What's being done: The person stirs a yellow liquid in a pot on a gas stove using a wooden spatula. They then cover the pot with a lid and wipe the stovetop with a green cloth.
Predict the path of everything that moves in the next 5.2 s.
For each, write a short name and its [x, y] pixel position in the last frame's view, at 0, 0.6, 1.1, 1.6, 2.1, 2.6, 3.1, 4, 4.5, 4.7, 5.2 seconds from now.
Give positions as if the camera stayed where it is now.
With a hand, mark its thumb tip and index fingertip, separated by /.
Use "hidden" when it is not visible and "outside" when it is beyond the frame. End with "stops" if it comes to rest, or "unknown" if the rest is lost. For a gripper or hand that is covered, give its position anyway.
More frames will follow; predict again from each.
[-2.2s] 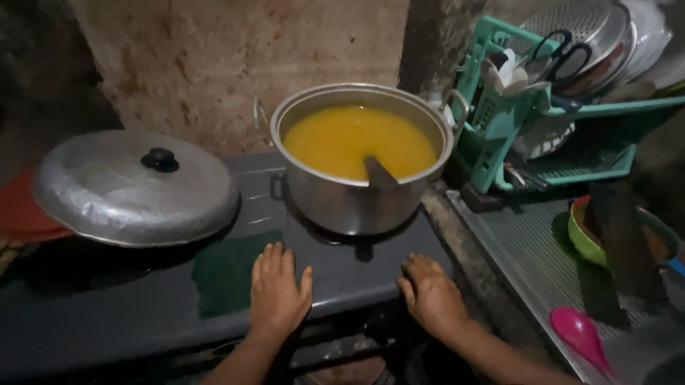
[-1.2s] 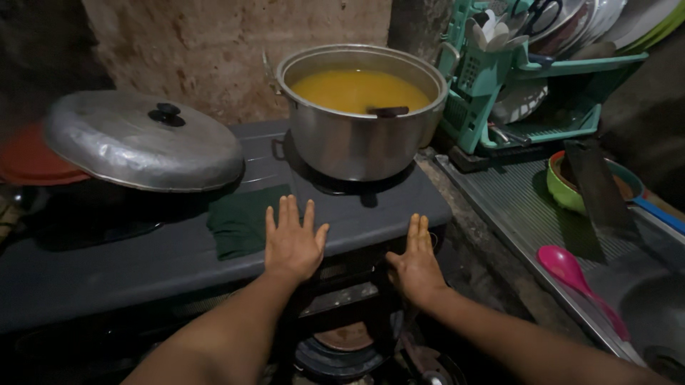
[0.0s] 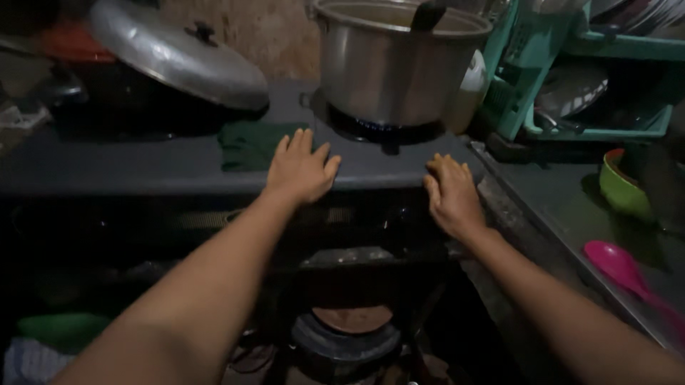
left hand: [336, 160]/[325, 142] [335, 151]/[324, 147] [333, 153]/[325, 145] [333, 150]/[324, 145] [333, 147]/[324, 143] [334, 149]/[327, 125] [349, 179]/[311, 133] [340, 188]/[319, 137] [343, 197]/[322, 140] [353, 186]/[321, 138] [354, 180]/[324, 137]
right hand: [429, 179]/[432, 164] [400, 228]/[420, 211] [401, 225]/[415, 218] [404, 225]/[415, 215] [411, 224]/[414, 212] [406, 239]/[422, 210] [418, 198]/[418, 168] [425, 201]/[420, 168] [403, 234]/[420, 208] [396, 233]/[411, 205] [398, 224]/[408, 207]

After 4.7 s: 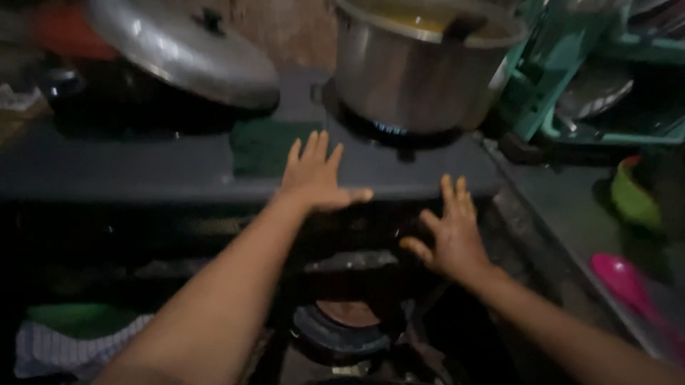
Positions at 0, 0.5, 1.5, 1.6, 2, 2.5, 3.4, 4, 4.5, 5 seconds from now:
left hand: [369, 198]/[337, 144] [369, 191]/[340, 142] [369, 191]/[340, 142] [370, 190]/[338, 142] [370, 191]/[339, 140] [371, 190]/[339, 135] [340, 216]/[324, 142] [338, 214]/[319, 144] [339, 216]/[321, 145] [359, 190]/[328, 138]
right hand: [407, 245]/[425, 219] [410, 235]/[421, 219] [411, 234]/[418, 219] [411, 234]/[418, 220] [410, 234]/[416, 220] [416, 235]/[416, 215] [423, 266]/[426, 233] [427, 241]/[429, 225] [428, 229]/[435, 224] [471, 47]/outside

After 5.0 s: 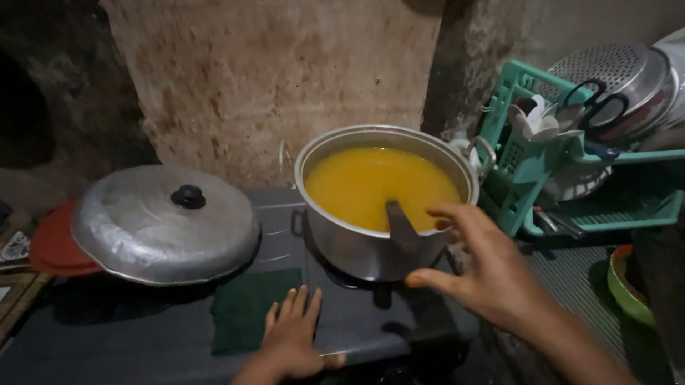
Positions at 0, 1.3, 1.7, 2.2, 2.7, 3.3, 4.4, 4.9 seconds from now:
dark wooden spatula: [399, 222] [472, 211] [432, 215] [400, 202] [439, 192] [481, 209] [411, 213] [450, 188]
left hand: [336, 358]/[310, 293] [315, 294]/[290, 271] stops
right hand: [412, 280]/[431, 215] [477, 204]/[480, 200] [436, 212]/[433, 202] [404, 204]/[404, 195] [439, 192]/[443, 182] [489, 213]/[485, 205] [421, 216]/[418, 207] [460, 190]/[460, 180]

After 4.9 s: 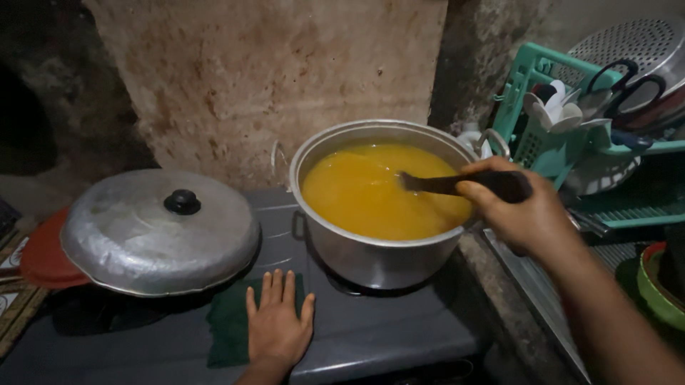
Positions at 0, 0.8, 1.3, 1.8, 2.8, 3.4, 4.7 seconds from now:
dark wooden spatula: [455, 185] [493, 203] [419, 210] [432, 181] [471, 199] [434, 179] [427, 212]
right hand: [464, 189]/[465, 177] [503, 202]/[509, 202] [428, 215]/[427, 207] [438, 185]/[439, 174] [471, 188]/[473, 187] [436, 180]/[439, 172] [425, 215]/[432, 207]

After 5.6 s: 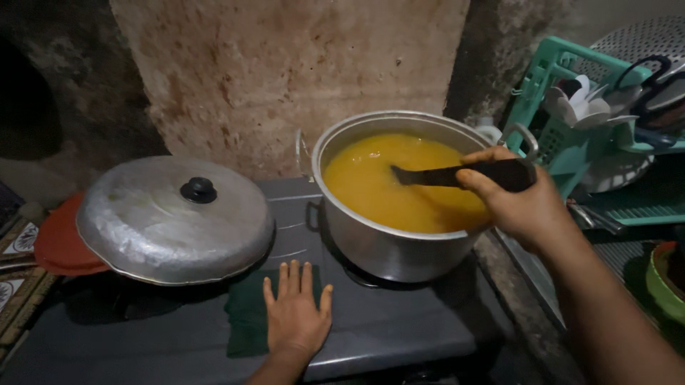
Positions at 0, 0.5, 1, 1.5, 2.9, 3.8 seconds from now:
dark wooden spatula: [454, 176] [510, 184] [493, 207] [447, 214] [534, 192] [435, 206]
right hand: [462, 175]/[464, 166] [516, 187]/[519, 178] [502, 215]/[500, 202] [448, 217]/[446, 203] [547, 183]/[552, 187] [444, 202]/[441, 193]

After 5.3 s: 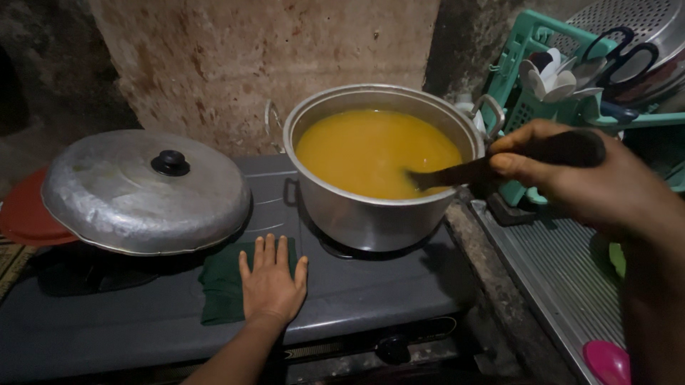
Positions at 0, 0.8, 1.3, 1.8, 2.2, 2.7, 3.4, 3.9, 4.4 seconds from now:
dark wooden spatula: [487, 168] [414, 165] [470, 150] [472, 161] [425, 176] [389, 159] [479, 142] [491, 157] [393, 164]
right hand: [496, 161]/[500, 160] [421, 166]/[423, 157] [477, 151]/[478, 143] [476, 158]/[478, 151] [427, 178]/[430, 169] [391, 161]/[394, 150] [487, 141]/[493, 131] [500, 144]/[510, 151] [403, 163]/[408, 156]

